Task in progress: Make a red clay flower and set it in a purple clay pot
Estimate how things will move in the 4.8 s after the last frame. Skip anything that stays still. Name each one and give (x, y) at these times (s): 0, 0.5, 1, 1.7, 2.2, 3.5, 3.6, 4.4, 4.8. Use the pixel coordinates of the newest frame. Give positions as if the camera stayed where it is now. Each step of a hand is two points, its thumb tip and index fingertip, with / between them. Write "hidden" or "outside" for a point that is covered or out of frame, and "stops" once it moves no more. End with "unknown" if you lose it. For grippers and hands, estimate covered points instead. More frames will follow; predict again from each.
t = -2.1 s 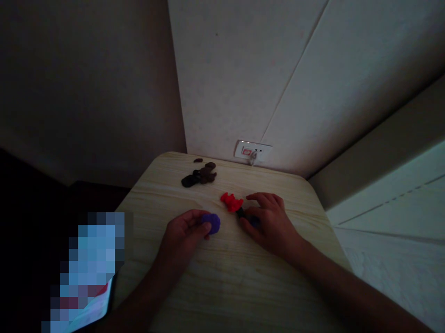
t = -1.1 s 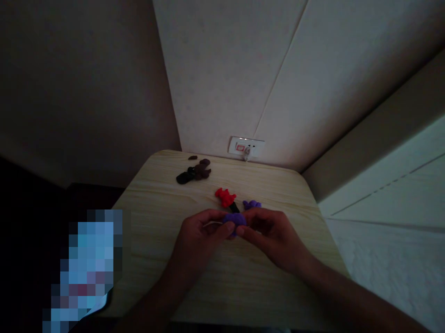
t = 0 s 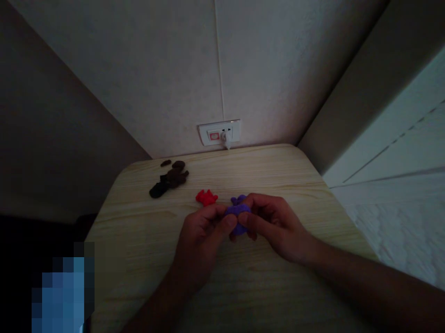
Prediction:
flattened purple clay disc: (238, 219) (239, 222) (235, 227) (237, 231) (236, 235) (236, 232) (242, 236) (237, 226) (240, 233)
left hand: (239, 215)/(242, 222) (237, 215)/(241, 221) (233, 220)/(238, 225) (240, 226)/(245, 236) (237, 223)/(244, 241) (242, 224)/(247, 232) (242, 224)/(251, 232) (248, 227)/(246, 233) (240, 224)/(248, 234)
right hand: (237, 218)/(241, 226) (238, 222)/(238, 233) (244, 229)/(235, 217) (244, 237)/(228, 218) (244, 233)/(231, 225) (242, 231)/(230, 218) (243, 230)/(234, 226) (245, 227)/(230, 212) (243, 234)/(229, 218)

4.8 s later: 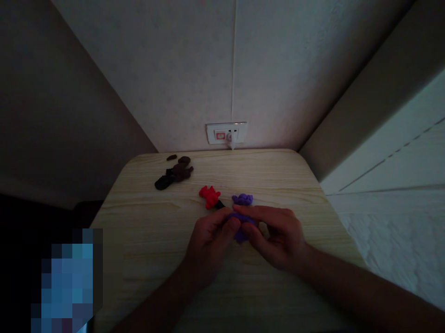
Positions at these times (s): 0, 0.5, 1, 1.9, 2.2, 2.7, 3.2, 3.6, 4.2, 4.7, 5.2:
left hand: (242, 218)/(247, 228) (242, 223)/(250, 220) (247, 222)/(249, 228) (249, 222)/(253, 222) (245, 224)/(249, 227) (244, 223)/(252, 227) (246, 221)/(249, 233) (251, 224)/(249, 218) (253, 228)/(252, 225) (249, 225)/(250, 234) (245, 223)/(247, 233)
right hand: (244, 227)/(232, 212) (243, 226)/(238, 212) (243, 227)/(238, 217) (247, 224)/(244, 217) (243, 231)/(241, 230) (247, 225)/(237, 212) (245, 227)/(232, 215) (250, 220)/(239, 206) (251, 221)/(241, 212) (246, 226)/(237, 220) (244, 224)/(234, 219)

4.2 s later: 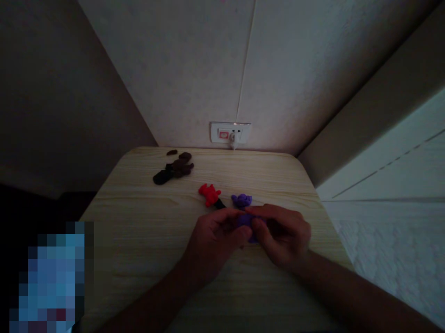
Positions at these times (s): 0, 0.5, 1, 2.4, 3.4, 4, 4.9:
flattened purple clay disc: (248, 226) (245, 231) (244, 231) (241, 231) (242, 232) (242, 225) (242, 225)
left hand: (253, 228)/(252, 226) (250, 226)/(249, 234) (246, 223)/(246, 233) (237, 220)/(241, 230) (240, 220)/(244, 221) (237, 214)/(241, 216) (241, 216)/(243, 213)
right hand: (251, 222)/(243, 212) (246, 226)/(238, 220) (245, 224)/(235, 218) (245, 229)/(232, 215) (246, 229)/(233, 214) (244, 228)/(235, 207) (247, 224)/(234, 205)

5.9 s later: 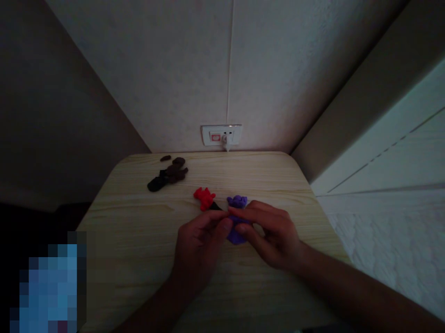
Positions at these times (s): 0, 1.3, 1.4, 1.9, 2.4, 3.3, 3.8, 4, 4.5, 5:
left hand: (232, 219)/(237, 218) (232, 218)/(236, 218) (230, 216)/(233, 216) (230, 216)/(234, 216) (231, 217)/(235, 219) (228, 215)/(232, 221) (228, 215)/(232, 219) (224, 213)/(227, 218) stops

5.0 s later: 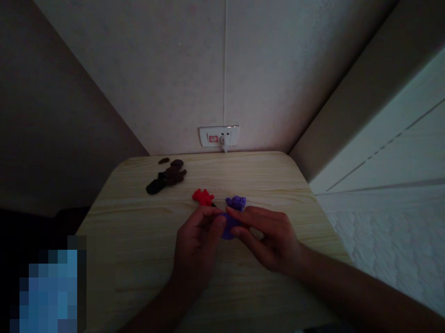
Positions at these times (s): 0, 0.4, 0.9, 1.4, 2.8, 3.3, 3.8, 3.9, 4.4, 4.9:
flattened purple clay disc: (229, 226) (229, 226) (232, 223) (234, 218) (228, 222) (236, 224) (235, 226) (235, 227) (238, 234) (235, 236)
left hand: (225, 215)/(224, 218) (229, 217)/(225, 216) (230, 216)/(228, 214) (230, 220)/(227, 216) (225, 223)/(227, 223) (228, 226)/(224, 214) (234, 225)/(231, 232) (234, 226)/(232, 233) (239, 230)/(239, 244) (237, 230)/(236, 246)
right hand: (234, 234)/(224, 212) (238, 226)/(225, 211) (235, 226)/(223, 209) (238, 222)/(231, 210) (241, 222)/(234, 205) (232, 227)/(240, 227) (231, 233)/(236, 242) (231, 235)/(234, 244) (236, 228)/(237, 247) (234, 232)/(234, 250)

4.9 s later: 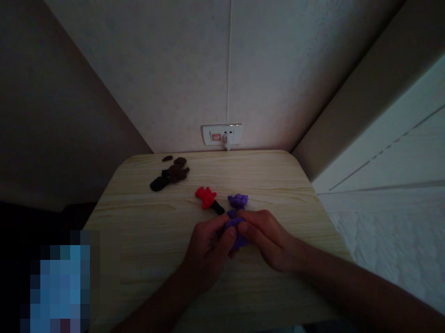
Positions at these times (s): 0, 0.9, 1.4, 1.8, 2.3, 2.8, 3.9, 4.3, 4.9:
flattened purple clay disc: (237, 232) (236, 231) (238, 236) (237, 240) (236, 233) (234, 223) (234, 216) (235, 223) (235, 221)
left hand: (239, 227)/(238, 242) (240, 226)/(236, 243) (241, 228)/(235, 248) (236, 224)/(232, 250) (240, 226)/(237, 242) (240, 225)/(239, 240) (237, 221)/(235, 237) (245, 230)/(236, 242) (242, 227)/(238, 247)
right hand: (236, 228)/(236, 246) (234, 228)/(235, 248) (235, 224)/(239, 240) (234, 229)/(240, 244) (235, 229)/(239, 245) (234, 231)/(235, 247) (232, 227)/(240, 234) (236, 222)/(243, 234) (235, 216)/(246, 229)

